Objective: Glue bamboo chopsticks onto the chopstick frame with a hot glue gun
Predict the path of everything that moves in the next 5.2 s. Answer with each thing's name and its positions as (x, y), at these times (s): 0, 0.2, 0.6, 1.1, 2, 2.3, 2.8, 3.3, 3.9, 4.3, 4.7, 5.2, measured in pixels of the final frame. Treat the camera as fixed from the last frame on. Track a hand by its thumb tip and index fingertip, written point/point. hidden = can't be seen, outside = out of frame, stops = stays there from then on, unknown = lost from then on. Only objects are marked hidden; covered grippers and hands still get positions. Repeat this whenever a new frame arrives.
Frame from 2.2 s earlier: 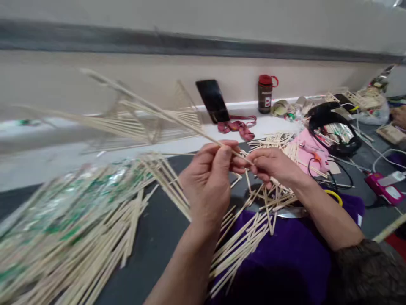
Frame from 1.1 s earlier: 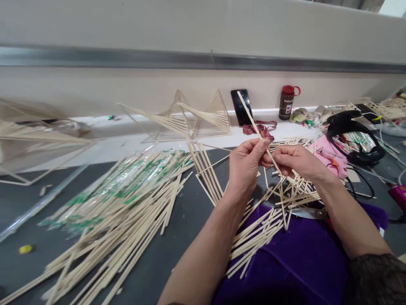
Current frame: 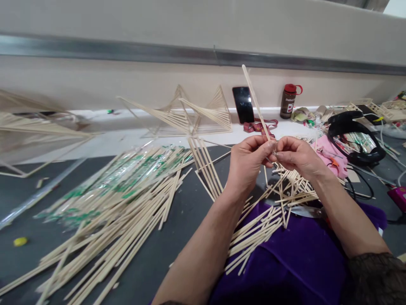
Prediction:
bamboo chopstick: (260, 114) (262, 114) (254, 113) (254, 121) (261, 126) (263, 129) (257, 126) (262, 127) (261, 127) (260, 131) stops
right hand: (273, 156)/(279, 153) (273, 157)/(279, 154) (269, 155)/(270, 158) (273, 153)/(275, 163) (274, 157)/(279, 167) (277, 157)/(285, 167) (274, 154)/(276, 165) (278, 162)/(279, 169) (276, 160)/(278, 167) (274, 158)/(277, 166) (277, 161)/(283, 171) (277, 160)/(277, 169)

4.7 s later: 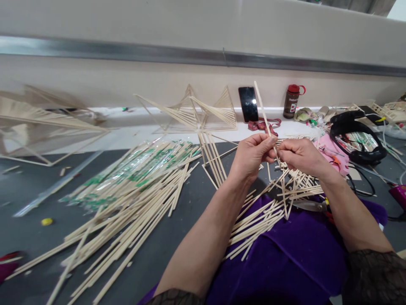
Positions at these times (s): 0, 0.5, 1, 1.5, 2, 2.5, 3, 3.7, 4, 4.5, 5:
bamboo chopstick: (267, 123) (266, 124) (263, 124) (260, 123) (268, 128) (266, 127) (263, 128) (267, 129) (270, 132) (262, 124) (261, 123)
left hand: (284, 138)/(275, 144) (282, 137)/(274, 143) (277, 136)/(275, 137) (273, 136)/(274, 135) (279, 143)/(275, 141) (276, 138)/(272, 143) (275, 140)/(274, 142) (282, 144)/(271, 147) (282, 145)/(274, 148) (276, 139)/(275, 141) (273, 139)/(275, 140)
right hand: (280, 153)/(285, 163) (280, 153)/(279, 161) (278, 154)/(278, 158) (275, 149)/(275, 158) (278, 155)/(281, 165) (277, 153)/(275, 161) (289, 141)/(299, 151) (275, 159)/(276, 164) (280, 159)/(282, 166) (286, 147)/(286, 150) (302, 137)/(298, 139)

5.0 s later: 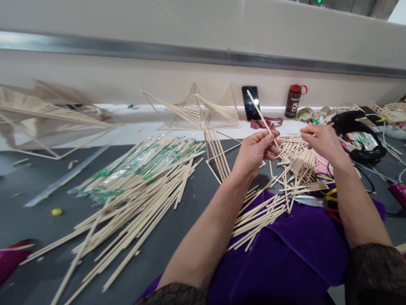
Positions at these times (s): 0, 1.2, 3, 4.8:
bamboo chopstick: (264, 121) (256, 117) (267, 138) hidden
right hand: (302, 136)/(298, 138) (275, 154)/(274, 157) (269, 161)/(274, 149) (291, 133)/(295, 144)

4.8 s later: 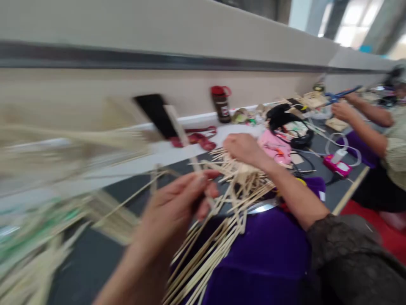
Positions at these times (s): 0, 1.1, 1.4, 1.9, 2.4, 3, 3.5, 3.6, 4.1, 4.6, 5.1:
bamboo chopstick: hidden (194, 197) (205, 199) (199, 199) (209, 199) (203, 195) (149, 184) (138, 190) (127, 206) (137, 214) (127, 212)
right hand: (219, 144)/(228, 155) (216, 153)/(220, 160) (218, 146)/(219, 148) (209, 161)/(217, 167) (204, 163)/(205, 166) (204, 160)/(203, 162) (122, 146)/(137, 153) (108, 151)/(120, 156) (94, 175)/(90, 172) (102, 176)/(93, 180) (95, 182)/(82, 188)

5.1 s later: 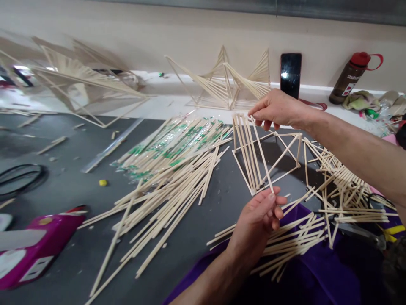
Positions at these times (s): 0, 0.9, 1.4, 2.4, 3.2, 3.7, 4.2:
bamboo chopstick: (263, 155) (262, 159) (264, 158) (312, 160) (324, 204) (318, 215) hidden
bamboo chopstick: hidden hidden hidden hidden hidden (373, 137) (385, 119)
left hand: (278, 193)/(279, 192) (275, 191)/(278, 190) (273, 191)/(277, 191) (290, 212)/(293, 211) (311, 235)/(305, 234) (303, 232)/(305, 234) (300, 233)/(302, 234)
right hand: (255, 122)/(248, 122) (253, 126)/(247, 124) (255, 125)/(250, 124) (342, 86)/(359, 103) (378, 136)/(378, 137) (392, 114)/(386, 118) (398, 107)/(402, 100)

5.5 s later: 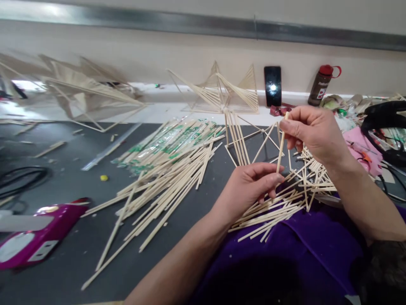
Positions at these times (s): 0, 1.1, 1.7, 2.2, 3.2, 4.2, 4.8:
bamboo chopstick: (281, 151) (275, 165) (278, 163) (279, 159) (247, 139) (245, 144) (245, 144)
left hand: (280, 176)/(284, 173) (280, 175)/(282, 177) (282, 178)/(282, 181) (280, 182)/(282, 184) (250, 173)/(257, 173) (252, 177)/(260, 176) (253, 178)/(260, 176)
right hand: (273, 121)/(284, 130) (280, 134)/(281, 139) (287, 135)/(286, 137) (281, 119)/(284, 122) (244, 108)/(247, 108) (239, 116)/(235, 118) (241, 117)/(234, 119)

